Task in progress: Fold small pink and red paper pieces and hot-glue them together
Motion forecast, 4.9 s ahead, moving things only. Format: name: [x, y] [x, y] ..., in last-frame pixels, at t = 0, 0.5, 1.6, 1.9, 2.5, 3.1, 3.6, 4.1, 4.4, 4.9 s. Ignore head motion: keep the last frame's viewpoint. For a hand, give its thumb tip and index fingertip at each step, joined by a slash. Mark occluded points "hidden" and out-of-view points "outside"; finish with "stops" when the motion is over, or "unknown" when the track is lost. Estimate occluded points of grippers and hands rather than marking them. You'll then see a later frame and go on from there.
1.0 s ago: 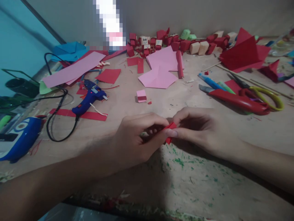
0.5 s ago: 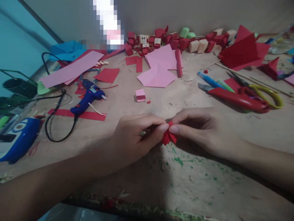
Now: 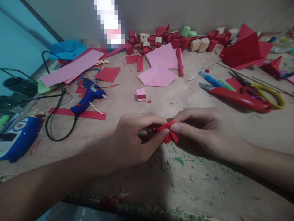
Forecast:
folded red paper piece: [170, 132] [170, 134] [166, 129] [164, 126] [164, 121] [169, 133] [165, 129] [172, 120] [168, 121] [174, 122]
left hand: [166, 130]/[171, 129] [166, 127]/[166, 135] [162, 119]/[163, 126] [158, 114]/[159, 122] [157, 111]/[160, 117] [165, 123]/[167, 126] [161, 117]/[163, 125] [163, 119]/[167, 114] [160, 113]/[161, 117] [164, 125]/[163, 134]
right hand: [168, 128]/[171, 132] [168, 132]/[170, 134] [167, 130]/[167, 139] [167, 130]/[167, 138] [171, 121]/[173, 132] [170, 126]/[173, 138] [170, 121]/[174, 134] [176, 115]/[176, 118] [173, 117]/[168, 108] [177, 114]/[174, 104]

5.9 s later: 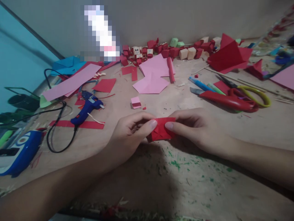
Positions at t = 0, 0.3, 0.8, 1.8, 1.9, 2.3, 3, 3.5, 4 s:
folded red paper piece: [162, 129] [163, 128] [160, 123] [162, 127] [162, 128] [163, 122] [161, 121] [152, 116] [154, 122]
left hand: [156, 121]/[159, 128] [157, 123]/[158, 130] [155, 118]/[158, 125] [157, 122]/[157, 129] [156, 120]/[154, 125] [157, 125]/[156, 124] [154, 121]/[147, 117] [153, 118]/[149, 121] [158, 126]/[155, 128]
right hand: [164, 125]/[168, 134] [164, 123]/[167, 132] [161, 126]/[161, 134] [163, 122]/[166, 132] [163, 122]/[166, 132] [164, 121]/[165, 129] [164, 120]/[168, 125] [167, 116]/[165, 115] [163, 119]/[167, 122]

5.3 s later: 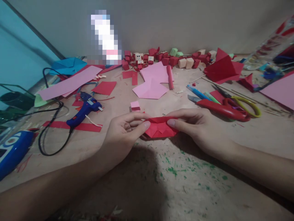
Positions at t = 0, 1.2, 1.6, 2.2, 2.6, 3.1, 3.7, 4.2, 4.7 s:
folded red paper piece: [159, 128] [157, 131] [158, 132] [162, 124] [159, 133] [163, 134] [162, 130] [160, 135] [159, 132]
left hand: [152, 123]/[151, 118] [155, 129]/[156, 123] [153, 125]/[153, 132] [153, 122]/[153, 128] [164, 136]/[152, 118] [155, 131]/[152, 114] [156, 130]/[151, 124] [157, 130]/[157, 128] [155, 132]/[156, 125]
right hand: [166, 121]/[162, 120] [160, 129]/[158, 131] [162, 126]/[164, 134] [161, 131]/[162, 129] [159, 131]/[163, 137] [163, 126]/[162, 130] [162, 128]/[162, 132] [162, 128]/[156, 128] [160, 129]/[156, 126]

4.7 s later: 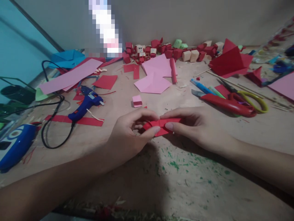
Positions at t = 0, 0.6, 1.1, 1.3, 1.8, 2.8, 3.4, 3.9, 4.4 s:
left hand: [159, 127]/[159, 120] [155, 121]/[158, 126] [158, 125]/[158, 131] [157, 122]/[156, 129] [161, 132]/[162, 128] [160, 124]/[155, 122] [158, 126]/[160, 126] [159, 127]/[158, 124] [159, 124]/[153, 123]
right hand: [164, 123]/[159, 121] [165, 122]/[162, 123] [164, 124]/[163, 130] [164, 123]/[164, 129] [164, 123]/[166, 127] [167, 120]/[165, 120] [166, 120]/[161, 123] [165, 123]/[159, 123] [166, 123]/[161, 121]

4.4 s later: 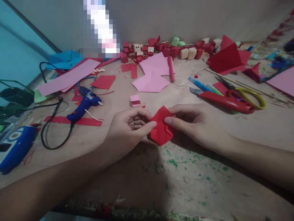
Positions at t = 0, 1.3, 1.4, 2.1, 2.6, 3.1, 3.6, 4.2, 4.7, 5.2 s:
folded red paper piece: [162, 125] [162, 127] [162, 128] [169, 130] [166, 126] [167, 127] [168, 131] [166, 135] [163, 135] [169, 132]
left hand: [157, 123]/[151, 122] [157, 122]/[157, 122] [157, 123]/[154, 121] [160, 124]/[160, 121] [158, 121]/[157, 120] [157, 121]/[156, 120] [160, 126]/[159, 124] [155, 129]/[157, 130] [155, 128]/[157, 129] [159, 128]/[161, 124]
right hand: [163, 121]/[158, 120] [163, 120]/[157, 121] [162, 123]/[156, 122] [162, 121]/[161, 124] [163, 121]/[162, 119] [164, 118]/[165, 119] [163, 122]/[165, 121] [163, 127]/[160, 127] [164, 129]/[159, 132] [162, 125]/[163, 124]

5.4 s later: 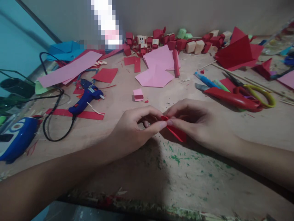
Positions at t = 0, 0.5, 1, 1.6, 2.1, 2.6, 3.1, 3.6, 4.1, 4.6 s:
left hand: [165, 122]/[166, 121] [162, 121]/[164, 122] [160, 119]/[162, 123] [162, 121]/[162, 123] [162, 122]/[164, 121] [162, 121]/[165, 120] [162, 123]/[164, 124] [160, 125]/[164, 128] [161, 123]/[164, 128] [161, 123]/[164, 124]
right hand: [165, 122]/[168, 119] [168, 120]/[164, 119] [167, 122]/[161, 119] [167, 125]/[159, 118] [166, 117]/[164, 114] [166, 119]/[165, 120] [166, 122]/[164, 123] [166, 123]/[163, 127] [167, 120]/[164, 126] [166, 121]/[163, 124]

